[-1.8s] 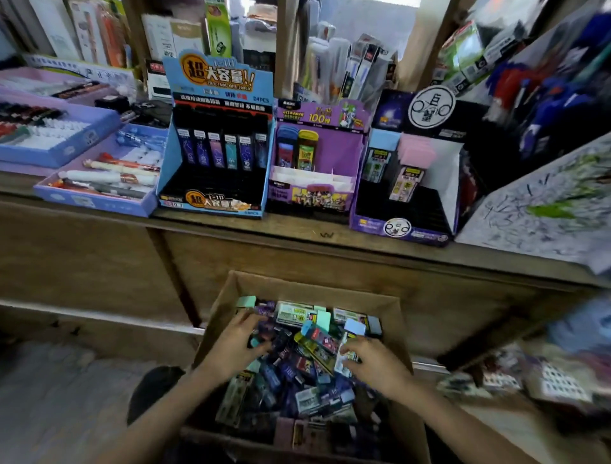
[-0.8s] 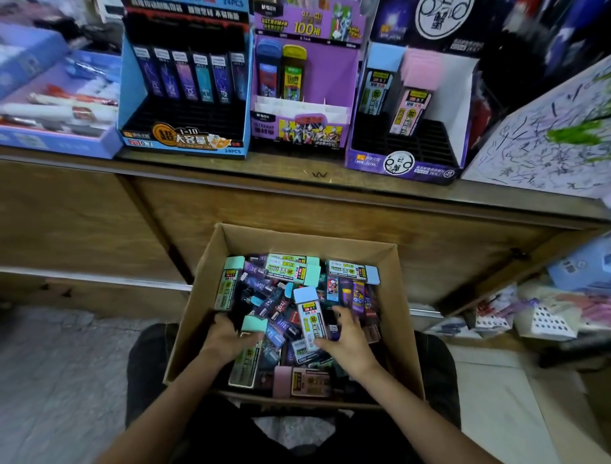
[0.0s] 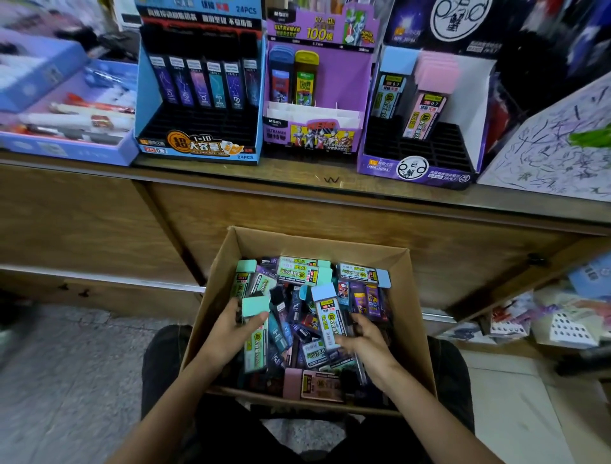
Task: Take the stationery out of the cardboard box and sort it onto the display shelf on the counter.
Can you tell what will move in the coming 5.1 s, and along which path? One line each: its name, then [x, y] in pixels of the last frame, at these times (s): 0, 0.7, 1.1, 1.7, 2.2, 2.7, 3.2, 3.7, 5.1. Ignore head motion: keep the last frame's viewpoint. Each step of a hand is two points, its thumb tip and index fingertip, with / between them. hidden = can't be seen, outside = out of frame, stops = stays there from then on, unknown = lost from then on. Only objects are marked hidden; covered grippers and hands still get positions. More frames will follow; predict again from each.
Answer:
wide lead case with light blue cap: [329, 317] [314, 283] [301, 276] [293, 203] [159, 101] [138, 110] [147, 93] [176, 46] [62, 124]
wide lead case with mint green cap: [255, 334] [292, 290] [280, 278] [263, 198] [120, 100] [100, 109] [103, 87] [131, 47] [7, 121]
wide lead case with mint green cap: hidden [295, 252] [295, 238] [290, 160] [164, 65] [147, 79] [151, 58] [143, 5] [39, 89]
slim purple lead tube with black cap: [349, 325] [330, 299] [332, 312] [352, 231] [251, 65] [251, 79] [247, 82] hidden [247, 83]
slim dark blue lead tube with black cap: hidden [316, 345] [290, 345] [271, 293] [182, 222] [174, 220] [184, 204] [222, 164] [167, 78]
left hand: [266, 313]/[259, 304] [297, 272]/[304, 270] [307, 274]/[303, 266] [295, 215]/[288, 202] [184, 128]/[190, 123] [167, 132]/[174, 127] [176, 113]/[176, 107] [194, 55]/[183, 56] [89, 135]/[82, 128]
right hand: [334, 339]/[345, 313] [314, 312]/[318, 287] [326, 286]/[322, 281] [354, 214]/[350, 212] [256, 37]/[262, 35] [243, 51]/[246, 31] [241, 47]/[245, 29] [222, 175]/[223, 167] [169, 76]/[167, 66]

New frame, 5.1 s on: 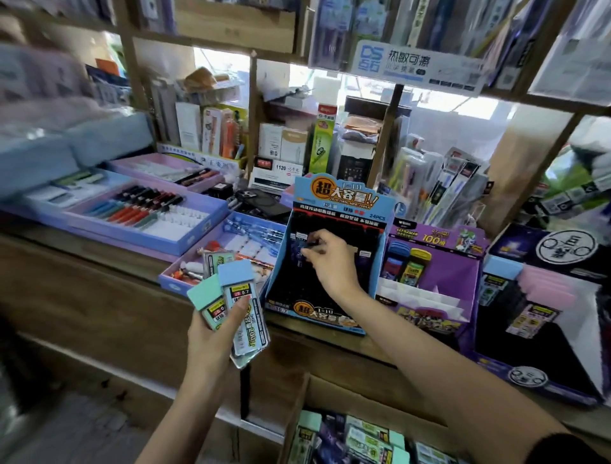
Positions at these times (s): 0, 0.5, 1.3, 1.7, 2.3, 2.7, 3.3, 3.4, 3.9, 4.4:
wide lead case with light blue cap: [243, 308] [253, 309] [352, 312] [472, 307] [503, 280] [493, 283] stops
wide lead case with mint green cap: [217, 313] [225, 312] [319, 325] [393, 333] [418, 333] [422, 333] [425, 334] [426, 334] [462, 352] [351, 328]
wide lead case with mint green cap: [220, 262] [231, 260] [325, 268] [402, 272] [431, 275] [433, 274] [436, 275] [437, 275] [480, 292] [366, 284]
slim teal lead tube with black cap: hidden hidden [337, 295] [418, 326] [444, 327] [447, 328] [450, 330] [451, 330] [493, 351] [450, 273]
left hand: [245, 304]/[233, 290] [254, 305]/[245, 288] [340, 310]/[333, 298] [422, 325]/[402, 306] [450, 326]/[426, 306] [452, 328]/[431, 306] [457, 328]/[433, 306] [457, 328]/[435, 307] [488, 343]/[477, 323] [372, 316]/[366, 299]
right hand: [301, 248]/[303, 242] [299, 254]/[303, 266] [361, 293]/[357, 294] [489, 295]/[492, 290] [510, 278]/[529, 267] [511, 268]/[510, 263] [517, 270]/[507, 265] [520, 266]/[511, 263] [492, 323]/[495, 320] [462, 259]/[477, 256]

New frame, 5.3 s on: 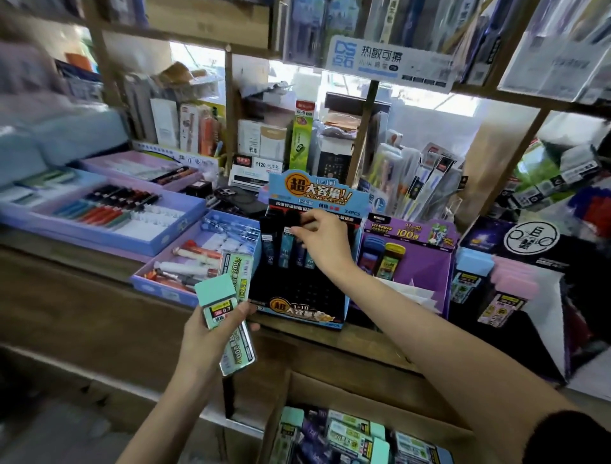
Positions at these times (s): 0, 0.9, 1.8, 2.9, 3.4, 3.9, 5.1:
wide lead case with mint green cap: [226, 323] [219, 319] [221, 324] [225, 328] [222, 328] [248, 330] [445, 335]
wide lead case with mint green cap: [236, 277] [230, 272] [229, 278] [233, 280] [229, 281] [266, 286] [482, 360]
left hand: [245, 308]/[243, 293] [238, 301]/[234, 286] [238, 308]/[234, 290] [244, 312]/[240, 294] [241, 311]/[237, 292] [270, 316]/[269, 298] [479, 329]/[477, 317]
right hand: [290, 228]/[296, 222] [289, 204]/[292, 196] [266, 222]/[278, 225] [282, 227]/[281, 216] [283, 235]/[284, 226] [279, 256]/[277, 273] [471, 313]/[461, 308]

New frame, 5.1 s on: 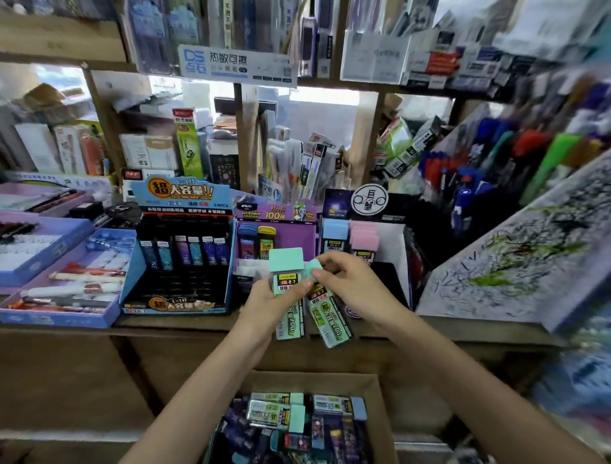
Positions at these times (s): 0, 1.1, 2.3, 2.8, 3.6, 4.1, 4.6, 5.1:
wide lead case with mint green cap: [287, 293] [311, 301] [330, 297] [369, 268] [386, 248] stops
wide lead case with mint green cap: [325, 306] [386, 242] [385, 246] hidden hidden hidden [391, 227] [391, 227]
left hand: [312, 281]/[312, 272] [333, 291]/[327, 291] [352, 288]/[347, 284] [391, 269]/[380, 256] [324, 295]/[301, 282] [323, 292]/[306, 272] [273, 427]/[269, 414] outside/[246, 459]
right hand: [311, 270]/[306, 268] [398, 229]/[396, 225] [397, 229]/[396, 226] [379, 241]/[375, 238] [391, 232]/[388, 227] [395, 232]/[391, 224] [341, 416]/[339, 415] outside

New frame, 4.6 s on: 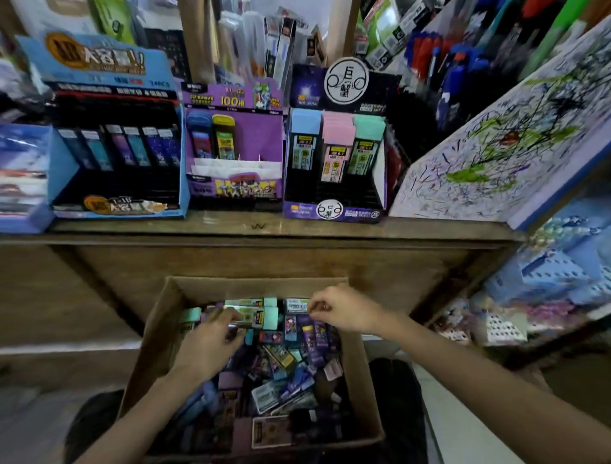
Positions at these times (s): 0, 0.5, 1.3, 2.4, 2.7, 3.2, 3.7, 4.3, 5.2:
yellow cartoon lead case: [281, 355] [281, 355] [281, 355] [277, 310] [260, 315] [262, 308] [272, 268] [231, 114] [221, 133]
teal cartoon lead case: hidden hidden [267, 374] [268, 332] [256, 344] [253, 334] [229, 325] [171, 261] [157, 215]
blue cartoon lead case: hidden hidden hidden hidden hidden [235, 315] [207, 313] [143, 244] [157, 245]
slim dark red lead tube with black cap: hidden hidden hidden [249, 290] [250, 278] [260, 267] [241, 268] [183, 196] [156, 164]
slim blue lead tube with black cap: hidden hidden hidden [239, 329] [229, 310] [230, 287] [207, 281] [139, 213] [110, 178]
left hand: [244, 326]/[240, 316] [236, 376]/[222, 355] [244, 379]/[241, 378] [261, 319]/[267, 315] [262, 313]/[265, 306] [260, 300]/[262, 289] [235, 296]/[238, 292] [177, 232]/[178, 227] [138, 182]/[157, 190]
right hand: [310, 312]/[308, 312] [283, 363]/[293, 361] [279, 381]/[282, 380] [276, 340]/[275, 327] [262, 346]/[261, 331] [258, 290]/[254, 288] [274, 262]/[276, 257] [236, 117]/[240, 109] [148, 186]/[156, 192]

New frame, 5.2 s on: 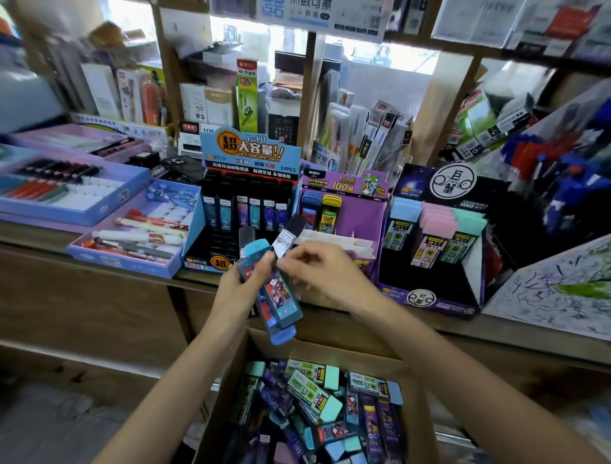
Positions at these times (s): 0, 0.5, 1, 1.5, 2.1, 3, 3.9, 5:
teal cartoon lead case: [274, 284] [292, 272] [353, 202] [348, 220] stops
blue cartoon lead case: [272, 314] [287, 299] [285, 278] [289, 282] [289, 291] [201, 279] [201, 279] [289, 253]
slim dark red lead tube with black cap: [284, 241] [285, 225] [283, 220] [291, 225] [297, 227] [234, 209] [230, 211] [235, 212]
slim blue lead tube with black cap: [247, 249] [259, 255] [258, 250] [264, 252] [265, 259] [174, 264] [175, 263] [266, 274]
left hand: [271, 257]/[277, 261] [278, 261]/[282, 251] [275, 251]/[281, 245] [282, 254]/[286, 249] [284, 264]/[290, 259] [193, 255]/[204, 254] [189, 254]/[204, 251] [285, 271]/[291, 269]
right hand: [277, 262]/[281, 266] [292, 263]/[298, 260] [354, 203]/[361, 204] [355, 221]/[360, 235] [300, 217]/[306, 225] [240, 190]/[249, 196] [233, 201]/[251, 218] [296, 228]/[297, 221]

